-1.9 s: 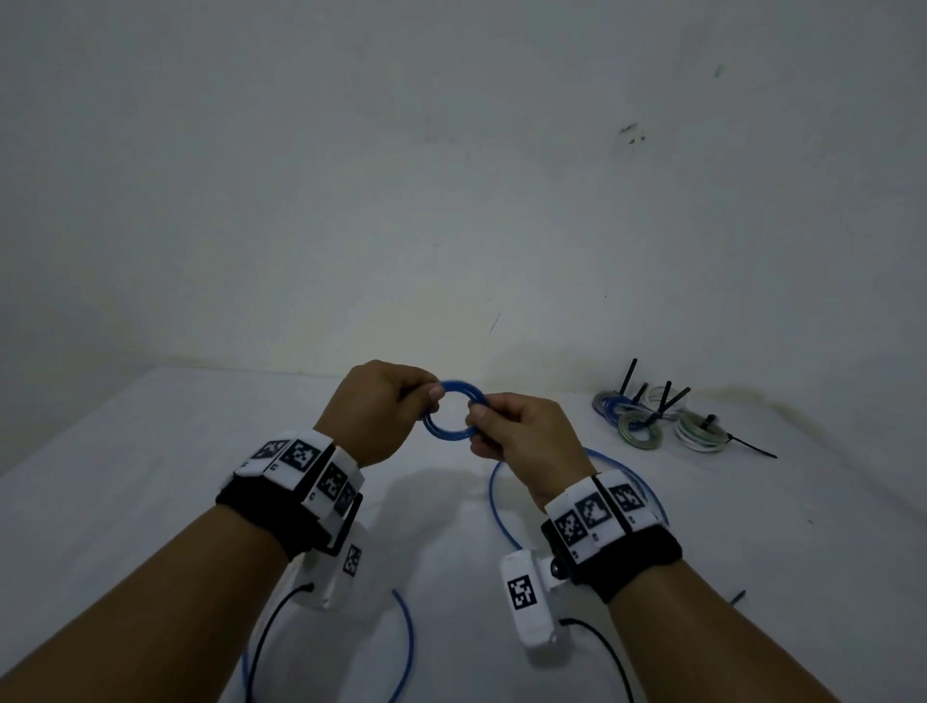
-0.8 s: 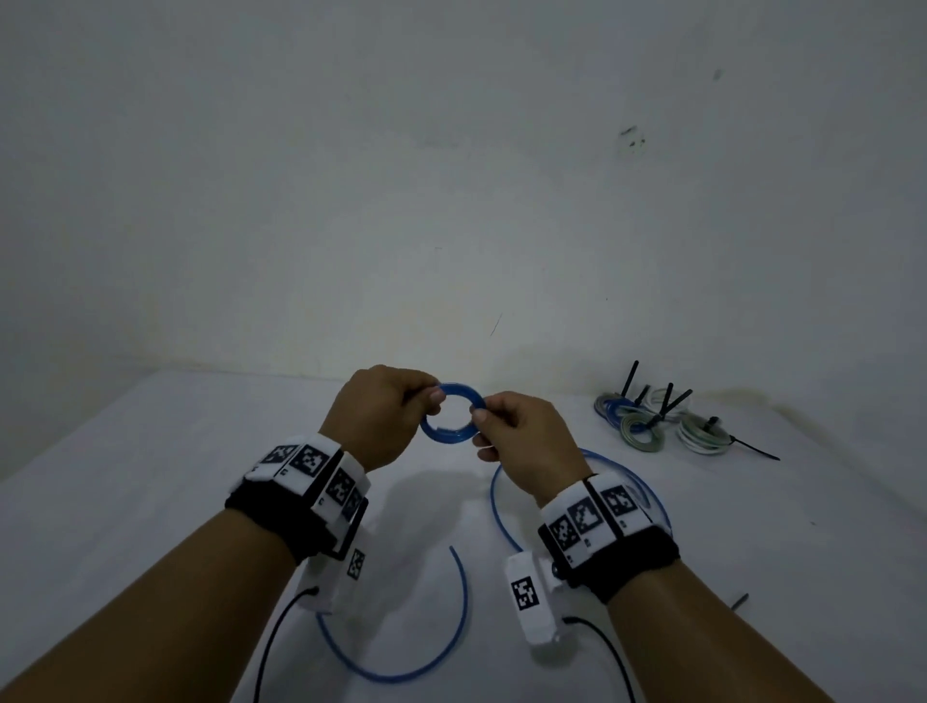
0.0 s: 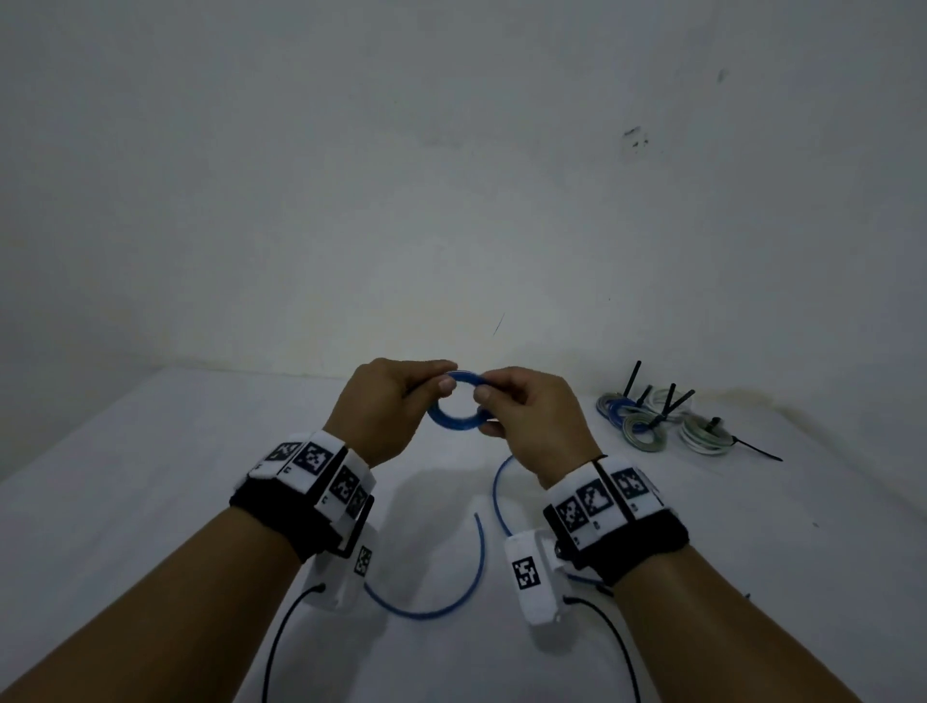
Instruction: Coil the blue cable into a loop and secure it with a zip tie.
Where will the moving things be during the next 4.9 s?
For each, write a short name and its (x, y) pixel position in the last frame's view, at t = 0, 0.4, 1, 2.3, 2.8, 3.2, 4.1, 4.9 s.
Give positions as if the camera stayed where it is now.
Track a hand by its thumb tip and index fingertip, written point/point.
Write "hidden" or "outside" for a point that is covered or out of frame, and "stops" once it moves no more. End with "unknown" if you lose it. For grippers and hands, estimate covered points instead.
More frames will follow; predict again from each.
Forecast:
blue cable: (459, 401) (453, 413) (461, 406) (462, 415) (467, 405) (462, 435) (459, 424) (462, 431)
left hand: (449, 373)/(453, 363) (438, 383)/(449, 395) (442, 383)/(445, 399) (444, 381)/(448, 406) (448, 382)/(457, 388) (455, 401)/(450, 421) (447, 391)/(448, 408) (456, 393)/(459, 408)
right hand: (482, 387)/(474, 384) (475, 408)/(468, 399) (478, 406)/(472, 408) (485, 411)/(479, 408) (490, 393)/(487, 384) (476, 411)/(466, 403) (480, 415)/(475, 410) (490, 416)/(483, 417)

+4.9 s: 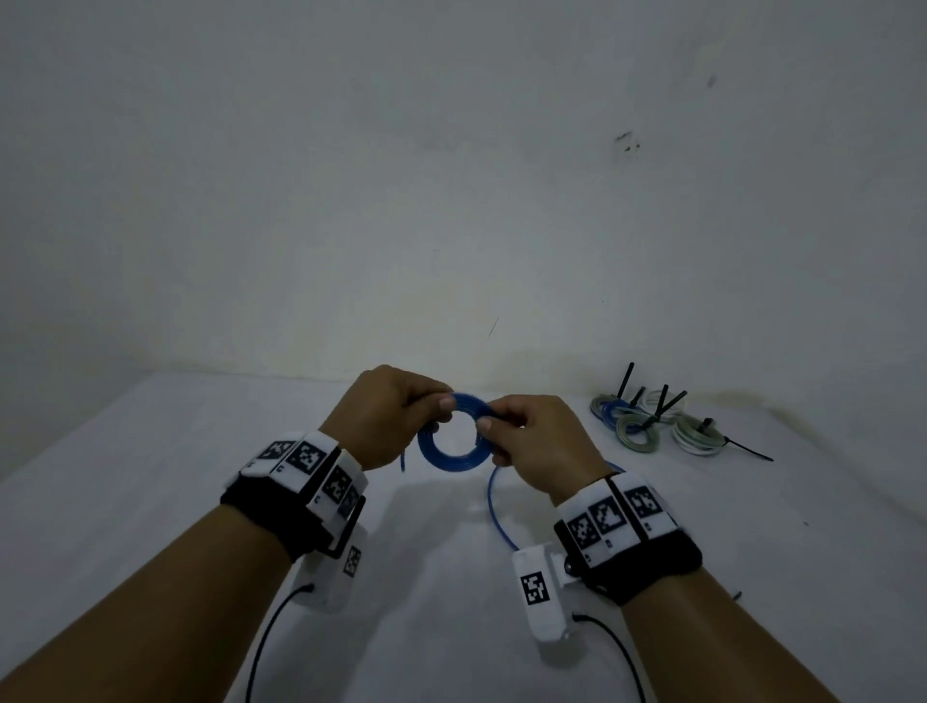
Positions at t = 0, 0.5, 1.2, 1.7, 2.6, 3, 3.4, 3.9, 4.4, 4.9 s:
blue cable: (456, 432) (489, 426) (594, 512) (616, 529) (544, 521) (511, 502) (500, 494) (459, 472) (455, 471) (460, 479)
black zip tie: (736, 596) (736, 596) (729, 676) (723, 646) (582, 471) (519, 490) (505, 483) (468, 442) (450, 460) (459, 469)
left hand: (450, 394)/(454, 409) (463, 401)/(473, 405) (579, 476)/(580, 501) (601, 492)/(601, 521) (537, 478)/(544, 494) (502, 462)/(514, 470) (487, 454)/(506, 437) (453, 426)/(463, 412) (444, 430)/(452, 412) (450, 440)/(464, 425)
right hand: (484, 416)/(477, 418) (511, 434)/(501, 436) (715, 600)/(714, 602) (747, 699)/(744, 675) (588, 425)/(588, 419) (520, 436)/(513, 449) (510, 429)/(494, 433) (478, 441)/(461, 443) (463, 443)/(456, 467) (474, 450)/(467, 470)

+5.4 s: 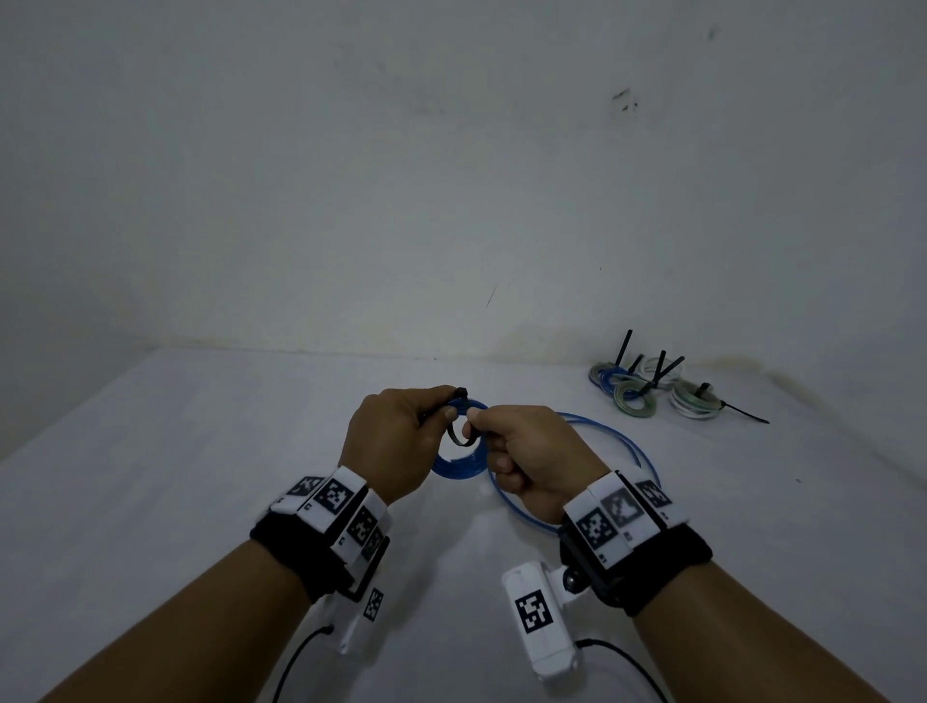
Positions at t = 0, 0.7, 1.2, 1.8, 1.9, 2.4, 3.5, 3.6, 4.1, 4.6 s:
blue cable: (459, 444) (478, 466) (477, 464) (465, 476) (467, 471) (483, 423) (631, 398) (631, 396) (641, 397) (641, 397)
blue cable: (616, 441) (616, 441) (616, 441) (616, 441) (616, 441) (616, 441) (616, 441) (616, 441) (580, 382) (471, 354)
black zip tie: (458, 432) (494, 407) (493, 380) (488, 391) (493, 391) (482, 365) (658, 364) stops
left hand: (453, 403)/(464, 389) (475, 420)/(489, 421) (465, 420)/(482, 419) (472, 423)/(477, 437) (476, 417)/(473, 440) (461, 391)/(461, 425) (536, 457)/(521, 417) (525, 440)/(504, 412) (499, 365)/(509, 358) (378, 318)/(393, 315)
right hand: (473, 416)/(467, 434) (506, 375)/(501, 379) (483, 403)/(484, 400) (478, 409)/(478, 416) (481, 405)/(481, 409) (478, 451)/(469, 420) (636, 420)/(638, 422) (634, 418)/(642, 420) (541, 361)/(533, 326) (545, 330)/(534, 326)

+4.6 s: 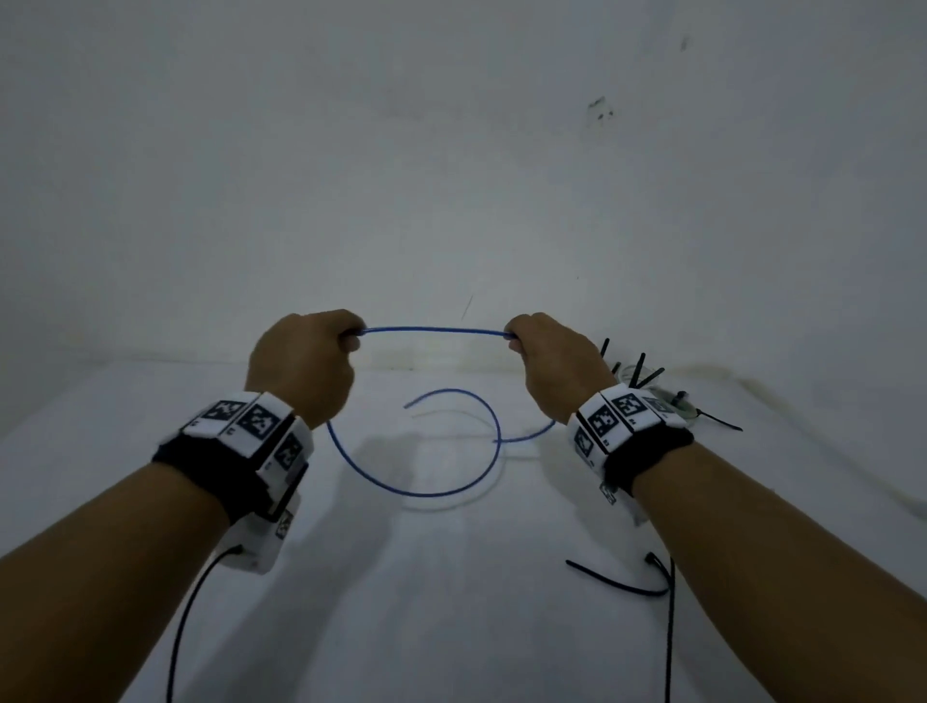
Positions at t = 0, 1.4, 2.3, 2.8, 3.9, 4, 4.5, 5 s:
blue cable: (435, 413) (410, 421) (425, 434) (434, 441) (427, 416) (434, 381) (412, 386) (403, 375)
left hand: (346, 335)/(363, 331) (392, 362)/(400, 378) (425, 408)/(429, 375) (415, 382)/(429, 368) (433, 379)/(438, 368) (419, 356)/(424, 347) (414, 378)/(415, 387) (408, 369)/(413, 368)
right hand: (522, 345)/(511, 340) (435, 417)/(433, 426) (432, 409)/(421, 401) (435, 411)/(438, 409) (438, 398)/(440, 387) (452, 367)/(453, 358) (431, 391)/(429, 372) (421, 385)/(417, 367)

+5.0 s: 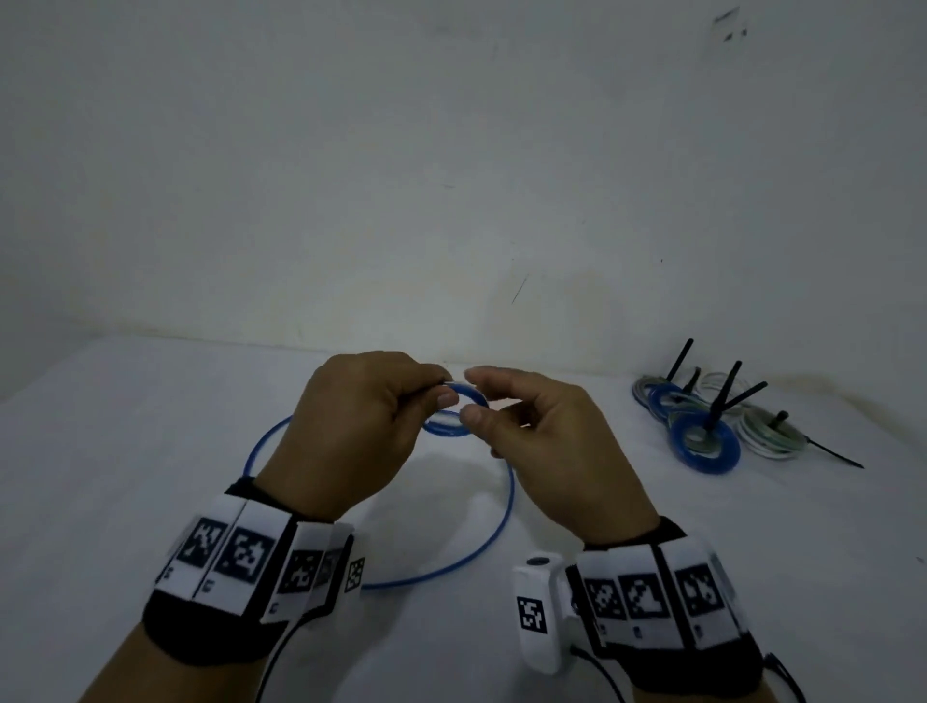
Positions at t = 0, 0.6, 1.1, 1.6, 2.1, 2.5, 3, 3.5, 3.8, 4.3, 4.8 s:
blue cable: (455, 416) (486, 367) (486, 382) (476, 414) (484, 398) (468, 420) (477, 395) (514, 374) (487, 367) (488, 407) (470, 399)
left hand: (454, 385)/(459, 381) (452, 353)/(466, 352) (449, 361)/(457, 338) (469, 394)/(475, 393) (456, 385)/(464, 354) (463, 396)/(464, 401) (462, 381)/(467, 373) (464, 376)/(467, 355) (452, 363)/(465, 354) (477, 383)/(483, 381) (452, 374)/(458, 383)
right hand: (469, 407)/(464, 379) (513, 378)/(490, 373) (510, 374)/(500, 369) (488, 400)/(479, 375) (505, 394)/(506, 381) (480, 411)/(476, 379) (504, 392)/(494, 381) (538, 374)/(533, 355) (519, 381)/(499, 366) (513, 397)/(503, 376) (496, 391)/(493, 367)

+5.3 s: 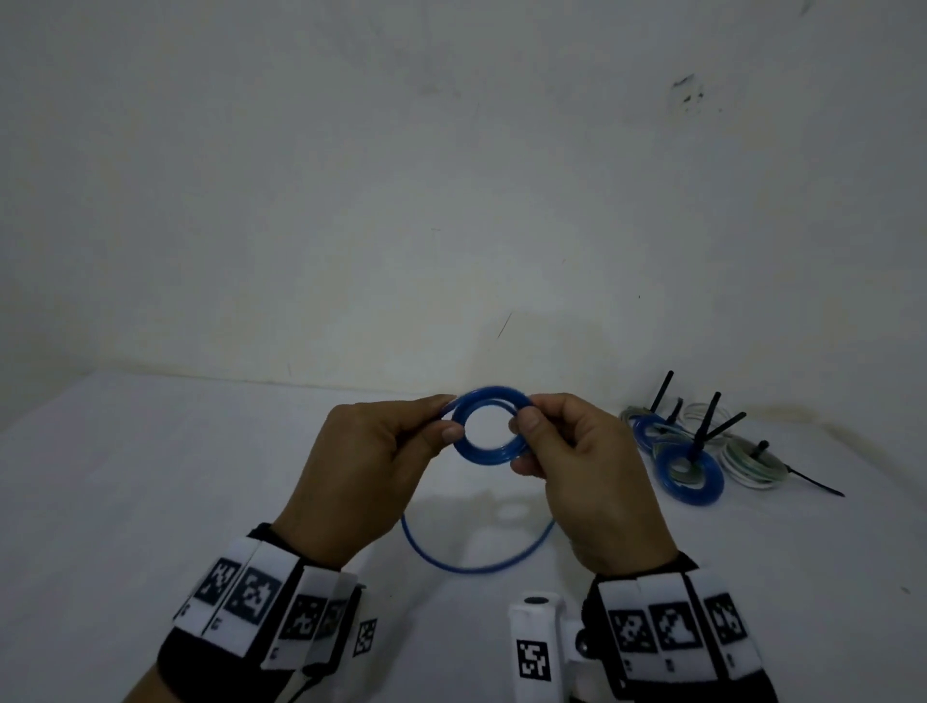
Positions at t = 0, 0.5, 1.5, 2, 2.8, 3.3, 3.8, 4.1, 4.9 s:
blue cable: (490, 426) (469, 444) (490, 421) (466, 431) (473, 419) (485, 423) (464, 453) (473, 424) (476, 419)
left hand: (461, 424)/(468, 396) (450, 428)/(458, 425) (446, 405)/(464, 388) (438, 414)/(447, 415) (436, 402)/(456, 402) (447, 415)/(451, 383) (456, 423)/(466, 416) (449, 414)/(458, 387) (442, 414)/(458, 389)
right hand: (527, 409)/(515, 406) (492, 428)/(485, 398) (515, 409)/(511, 397) (492, 427)/(490, 405) (499, 425)/(487, 418) (524, 412)/(510, 406) (496, 428)/(485, 412) (513, 412)/(502, 410) (500, 420)/(495, 409)

